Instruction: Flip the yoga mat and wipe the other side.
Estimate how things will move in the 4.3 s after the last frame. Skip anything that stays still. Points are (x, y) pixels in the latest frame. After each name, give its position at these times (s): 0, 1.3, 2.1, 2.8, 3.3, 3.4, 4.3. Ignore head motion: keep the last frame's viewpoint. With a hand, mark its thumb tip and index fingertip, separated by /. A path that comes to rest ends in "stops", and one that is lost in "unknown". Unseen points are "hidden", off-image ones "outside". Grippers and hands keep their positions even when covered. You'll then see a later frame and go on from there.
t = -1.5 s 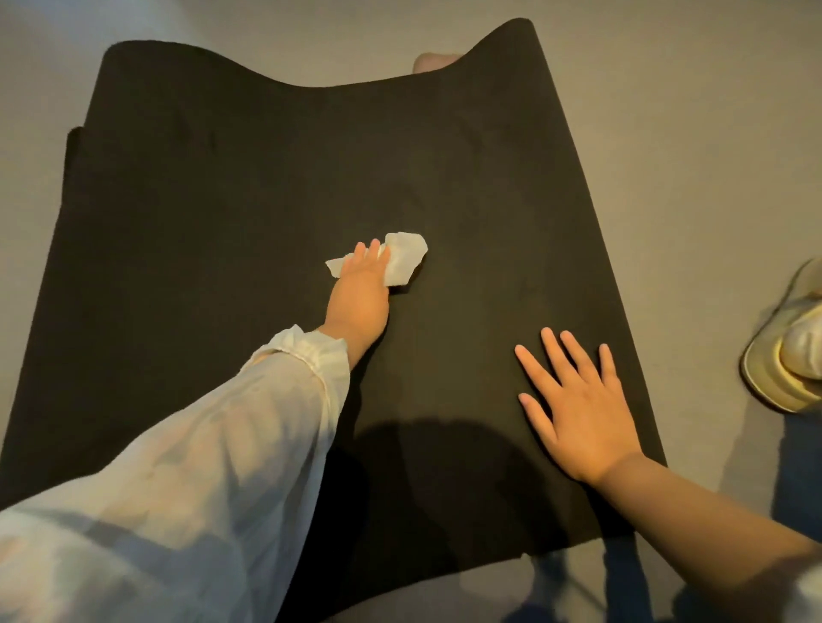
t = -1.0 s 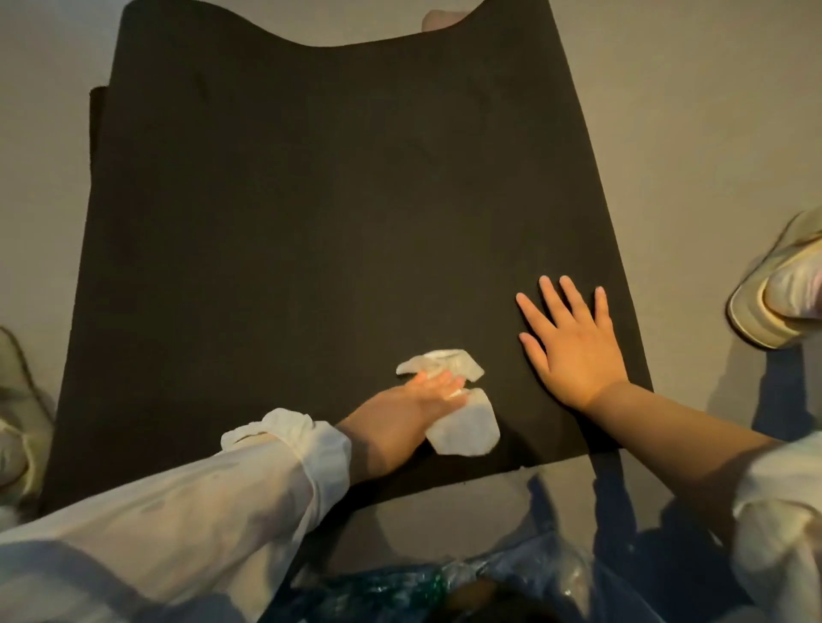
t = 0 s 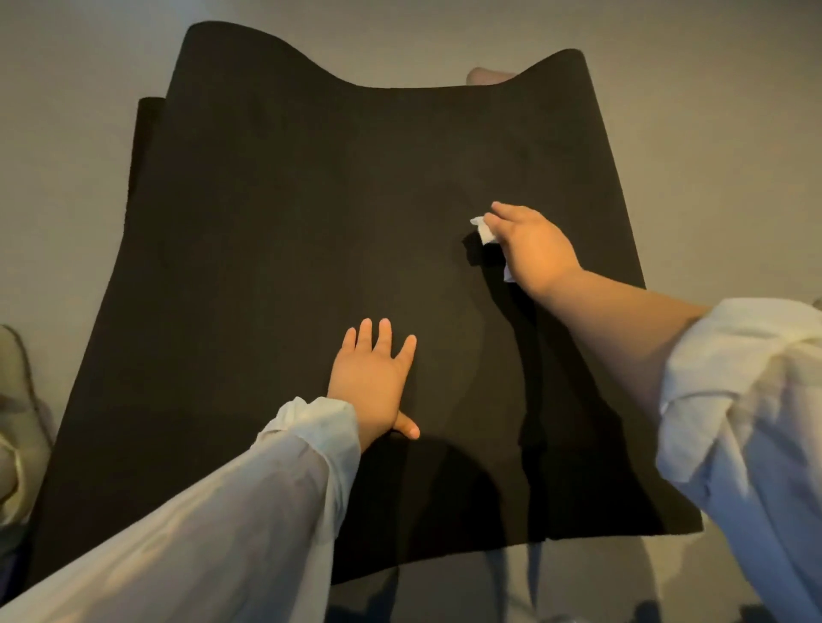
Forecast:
white wet wipe: (491, 239) (527, 264) (490, 500) (551, 261) (551, 285) (551, 290) (577, 321)
left hand: (418, 429)/(413, 326) (413, 433)/(408, 337) (411, 430)/(406, 334) (407, 425)/(455, 346) (405, 426)/(454, 345) (403, 428)/(452, 347) (474, 453)/(505, 351)
right hand: (510, 244)/(489, 209) (539, 257)/(519, 230) (515, 522)/(466, 500) (558, 261)/(556, 243) unknown

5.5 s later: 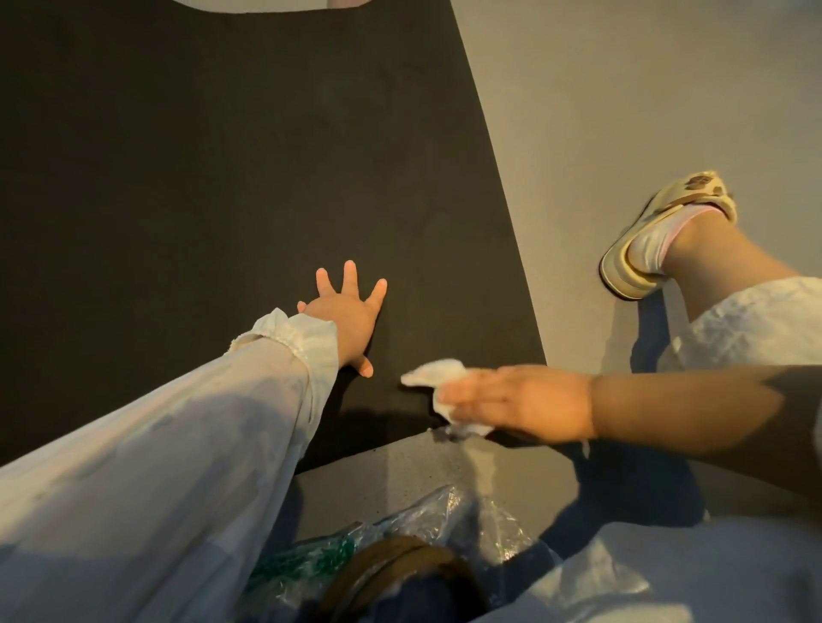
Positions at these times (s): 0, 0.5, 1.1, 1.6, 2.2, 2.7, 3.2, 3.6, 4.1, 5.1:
black yoga mat with pink reverse: (231, 212) (231, 212) (231, 212) (208, 232) (168, 201) (118, 215) (41, 255) (44, 275) (27, 299) outside
white wet wipe: (446, 388) (470, 195) (507, 341) (494, 294) (327, 289) (21, 258) (85, 305) (128, 306) (51, 406) outside
left hand: (364, 369)/(380, 276) (361, 372)/(381, 277) (365, 368)/(375, 287) (357, 279)/(347, 257) (334, 169)/(320, 198) outside (5, 333)/outside outside outside outside
right hand: (495, 422)/(452, 410) (481, 208)/(458, 192) (516, 387)/(485, 338) (490, 335)/(468, 271) (277, 374)/(260, 319) (15, 329)/(4, 197) (130, 438)/(73, 302) (225, 374)/(120, 322) (44, 542)/(98, 437) outside

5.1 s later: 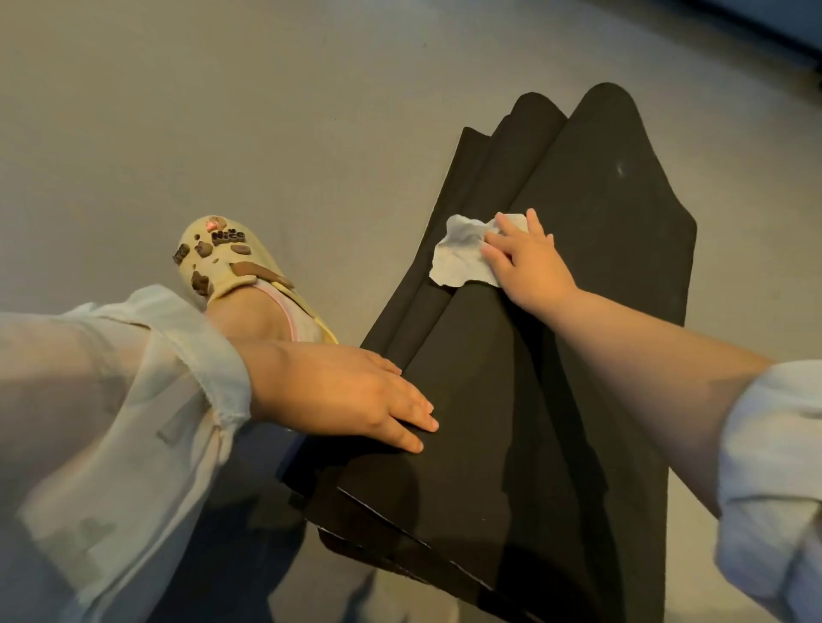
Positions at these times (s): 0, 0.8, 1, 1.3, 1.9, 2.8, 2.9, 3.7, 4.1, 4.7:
white wet wipe: (471, 249) (442, 278) (457, 313) (446, 361) (528, 283) (512, 258) (515, 247) (339, 558) (520, 291) (512, 273)
left hand: (371, 425)/(433, 447) (381, 403)/(440, 401) (386, 346)/(438, 303) (404, 342)/(445, 326) (417, 404)/(467, 336) (410, 409)/(458, 343) (408, 408)/(455, 343) (374, 353)/(453, 351) (372, 363)/(453, 355) (366, 370)/(450, 357)
right hand: (479, 248)/(477, 235) (455, 317)/(456, 317) (436, 362)/(444, 372) (424, 419)/(410, 403) (553, 269)/(572, 272) (524, 272)/(503, 244) (536, 254)/(508, 240) (369, 561)/(340, 554) (544, 294)/(524, 253) (506, 283)/(526, 247)

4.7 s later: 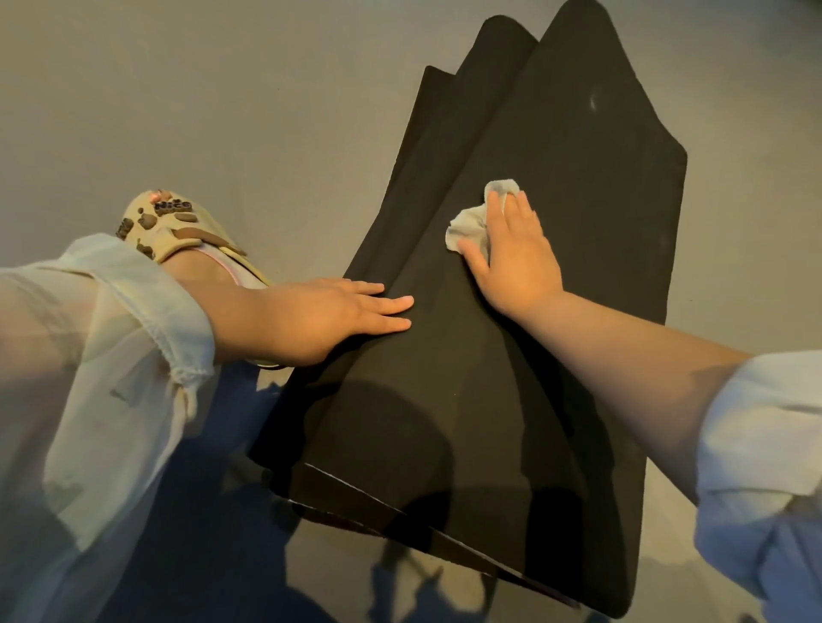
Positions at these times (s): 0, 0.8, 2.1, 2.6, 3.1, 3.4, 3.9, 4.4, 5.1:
white wet wipe: (478, 221) (419, 328) (436, 363) (425, 464) (542, 251) (519, 284) (438, 472) (581, 281) (503, 386)
left hand: (330, 337)/(416, 316) (372, 328)/(422, 287) (377, 371)/(413, 323) (382, 381)/(448, 335) (384, 380)/(446, 337) (384, 381)/(445, 338) (386, 380)/(446, 337) (384, 377)/(477, 347) (380, 374)/(476, 348)
right hand: (471, 232)/(492, 192) (425, 353)/(420, 330) (446, 380)/(427, 357) (457, 481)/(415, 469) (549, 265)/(546, 241) (539, 299)/(525, 282) (455, 499)/(424, 454) (614, 297)/(591, 274) (523, 404)/(499, 379)

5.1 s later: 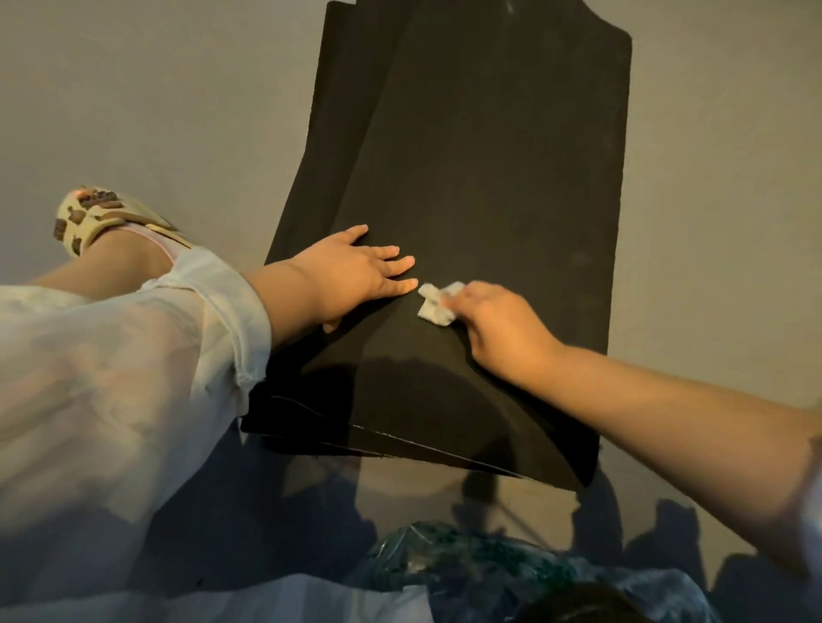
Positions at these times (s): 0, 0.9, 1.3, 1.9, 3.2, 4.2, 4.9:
white wet wipe: (439, 303) (537, 241) (534, 189) (465, 424) (513, 376) (584, 240) (588, 240)
left hand: (325, 316)/(414, 275) (416, 343)/(479, 260) (417, 350)/(466, 246) (420, 339)/(505, 266) (416, 343)/(503, 271) (419, 342)/(531, 290) (428, 334)/(530, 292)
right hand: (460, 316)/(436, 298) (569, 258)/(537, 238) (550, 212)/(538, 185) (507, 464)/(473, 432) (530, 405)/(504, 382) (600, 271)/(587, 249) (612, 256)/(598, 241)

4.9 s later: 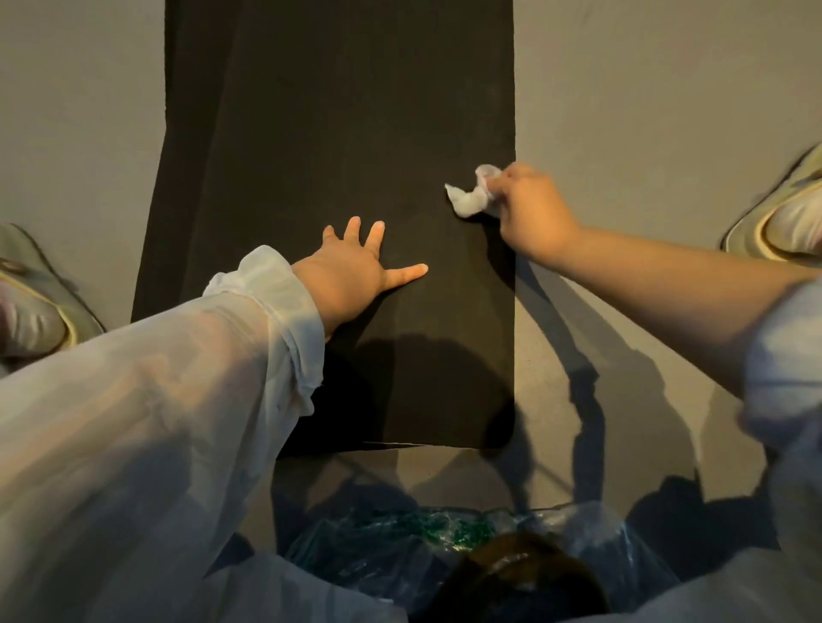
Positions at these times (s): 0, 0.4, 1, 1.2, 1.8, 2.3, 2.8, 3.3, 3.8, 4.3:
white wet wipe: (475, 194) (460, 228) (482, 278) (487, 203) (463, 408) (422, 236) (395, 405) (391, 236) (377, 326) (371, 408)
left hand: (326, 322)/(426, 258) (332, 326)/(427, 259) (328, 311)/(426, 258) (333, 320)/(425, 259) (324, 313)/(427, 256) (313, 331)/(388, 230) (320, 333)/(384, 225) (323, 338)/(383, 224) (323, 339)/(381, 211) (326, 337)/(394, 226)
right hand: (499, 206)/(487, 193) (483, 250)/(467, 237) (514, 285)/(500, 281) (509, 212)/(495, 187) (474, 458)/(462, 427) (448, 239)/(431, 228) (424, 452)/(392, 416) (425, 248)/(407, 240) (403, 345)/(383, 327) (399, 432)/(365, 405)

